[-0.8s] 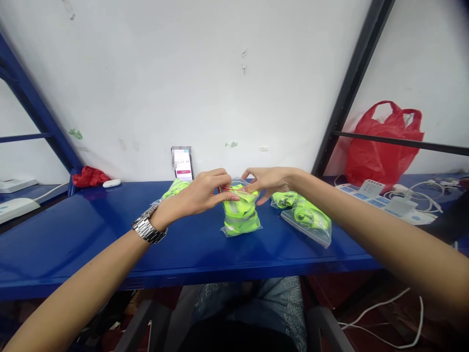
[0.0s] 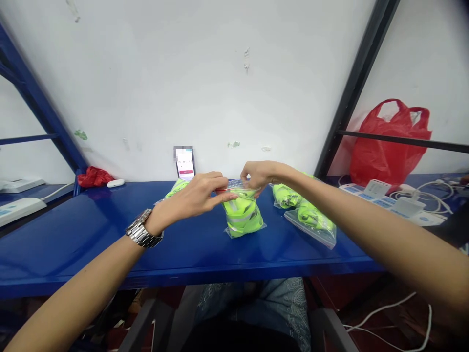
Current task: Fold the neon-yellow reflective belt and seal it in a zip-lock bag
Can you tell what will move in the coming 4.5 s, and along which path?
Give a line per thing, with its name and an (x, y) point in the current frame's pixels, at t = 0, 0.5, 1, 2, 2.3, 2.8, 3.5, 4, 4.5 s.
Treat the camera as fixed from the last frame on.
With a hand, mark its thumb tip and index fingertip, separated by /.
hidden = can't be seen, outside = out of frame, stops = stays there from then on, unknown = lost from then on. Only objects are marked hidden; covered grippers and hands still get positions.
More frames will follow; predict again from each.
left hand: (236, 196)/(219, 199) (241, 199)/(233, 194) (235, 185)/(226, 188) (236, 185)/(233, 191) (236, 188)/(233, 189) (258, 208)/(240, 203) (250, 194)/(238, 201) (227, 177)/(228, 173) (229, 180)/(225, 184)
right hand: (250, 194)/(247, 190) (260, 190)/(250, 185) (266, 187)/(252, 184) (249, 204)/(256, 205) (248, 203)/(255, 203) (258, 197)/(259, 188) (254, 183)/(256, 184) (258, 180)/(254, 169) (249, 175)/(243, 168)

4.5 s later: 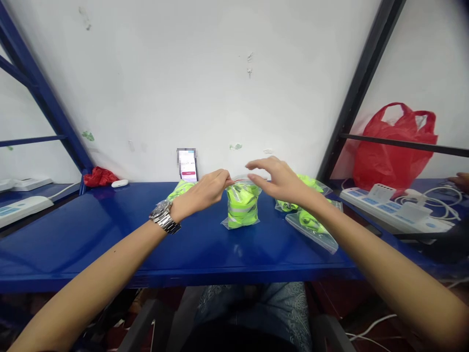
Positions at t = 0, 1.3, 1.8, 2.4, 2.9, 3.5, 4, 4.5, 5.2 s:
left hand: (232, 183)/(227, 187) (231, 190)/(228, 191) (229, 191)/(227, 195) (234, 190)/(229, 194) (229, 186)/(230, 189) (249, 195)/(244, 194) (249, 190)/(245, 193) stops
right hand: (251, 178)/(246, 171) (244, 188)/(245, 191) (245, 189)/(245, 192) (241, 190)/(244, 191) (259, 188)/(258, 188) (257, 185)/(251, 190) (258, 189)/(257, 190) (256, 189)/(257, 191) (255, 190)/(254, 193)

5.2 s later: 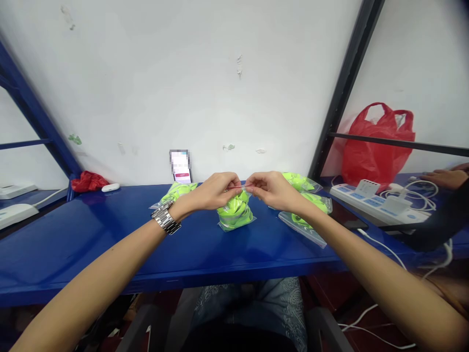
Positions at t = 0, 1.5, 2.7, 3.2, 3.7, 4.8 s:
left hand: (243, 190)/(239, 193) (237, 189)/(236, 192) (231, 193)/(225, 198) (229, 196)/(215, 202) (218, 193)/(206, 200) (240, 199)/(237, 197)
right hand: (247, 190)/(246, 192) (246, 190)/(243, 192) (254, 186)/(252, 189) (255, 186)/(253, 188) (254, 185)/(250, 186) (243, 218)/(241, 223)

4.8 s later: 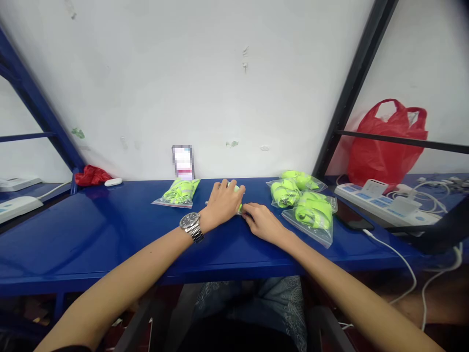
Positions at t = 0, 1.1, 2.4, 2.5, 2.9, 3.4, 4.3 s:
zip-lock bag with neon-yellow belt: (232, 202) (226, 197) (211, 181) stops
zip-lock bag with neon-yellow belt: (284, 194) (281, 193) (245, 214) (244, 213) (237, 198) (236, 196) (233, 196)
left hand: (243, 196)/(240, 194) (245, 198)/(232, 184) (228, 199)/(228, 197) (226, 200)/(227, 202) (226, 189)/(219, 199) (232, 193)/(226, 199) (235, 202)/(233, 208)
right hand: (246, 216)/(244, 220) (276, 200)/(276, 188) (267, 224)/(247, 204) (268, 222)/(245, 202) (256, 196)/(247, 188) (229, 203)/(232, 208) (236, 205)/(240, 212)

